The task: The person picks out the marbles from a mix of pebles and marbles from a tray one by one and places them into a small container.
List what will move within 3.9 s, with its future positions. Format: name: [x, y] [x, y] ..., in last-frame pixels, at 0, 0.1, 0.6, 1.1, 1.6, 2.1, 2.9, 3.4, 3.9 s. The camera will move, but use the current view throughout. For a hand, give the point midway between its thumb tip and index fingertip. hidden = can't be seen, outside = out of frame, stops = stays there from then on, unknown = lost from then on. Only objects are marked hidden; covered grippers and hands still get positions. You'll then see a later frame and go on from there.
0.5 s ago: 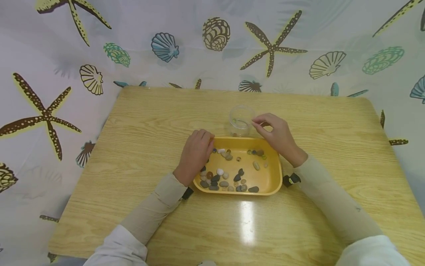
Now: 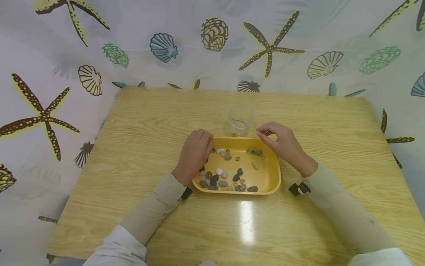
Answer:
yellow-green glass marble: [263, 157] [263, 157] [263, 157] hidden hidden hidden hidden hidden [254, 141]
right hand: [256, 134] [257, 135] [261, 140] [258, 152] [262, 154] [261, 157] [260, 156] [252, 155] [252, 142]

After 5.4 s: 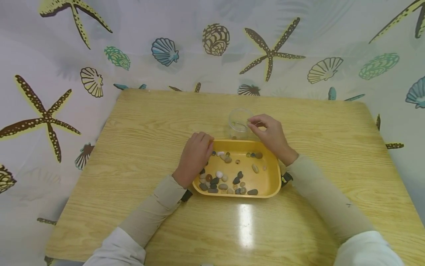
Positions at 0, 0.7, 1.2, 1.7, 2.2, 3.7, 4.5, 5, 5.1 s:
right hand: [248, 124] [247, 125] [247, 125] [248, 125] [252, 130] [251, 156] stops

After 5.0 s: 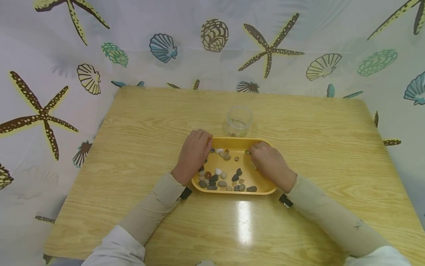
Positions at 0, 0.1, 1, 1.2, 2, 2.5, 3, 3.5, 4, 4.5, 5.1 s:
dark green glass marble: hidden hidden hidden hidden [248, 146] [249, 145] [249, 145] [249, 144] [250, 139] [253, 126] [250, 119]
right hand: [252, 153] [252, 153] [252, 151] [250, 150] [247, 147] [248, 146] [248, 146] [248, 146] [249, 141] [252, 128] [248, 121]

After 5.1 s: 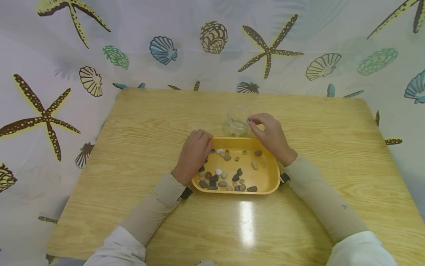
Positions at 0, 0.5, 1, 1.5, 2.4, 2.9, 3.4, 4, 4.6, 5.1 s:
right hand: [247, 123] [247, 123] [247, 123] [247, 123] [247, 124] [244, 133] [244, 149] [243, 153] stops

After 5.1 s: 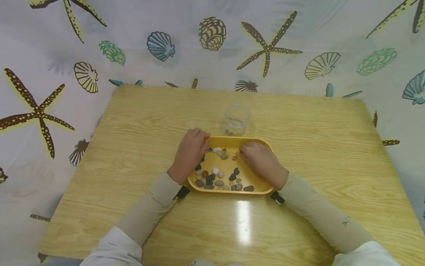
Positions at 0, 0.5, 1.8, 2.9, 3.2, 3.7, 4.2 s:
clear greenish glass marble: hidden hidden [241, 143] [248, 124] [249, 119] [247, 117] hidden
right hand: [242, 152] [242, 152] [240, 143] [248, 126] [248, 121] stops

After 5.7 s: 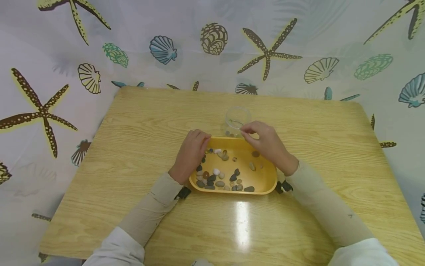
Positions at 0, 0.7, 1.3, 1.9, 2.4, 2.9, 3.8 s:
right hand: [241, 133] [236, 148] [230, 153] stops

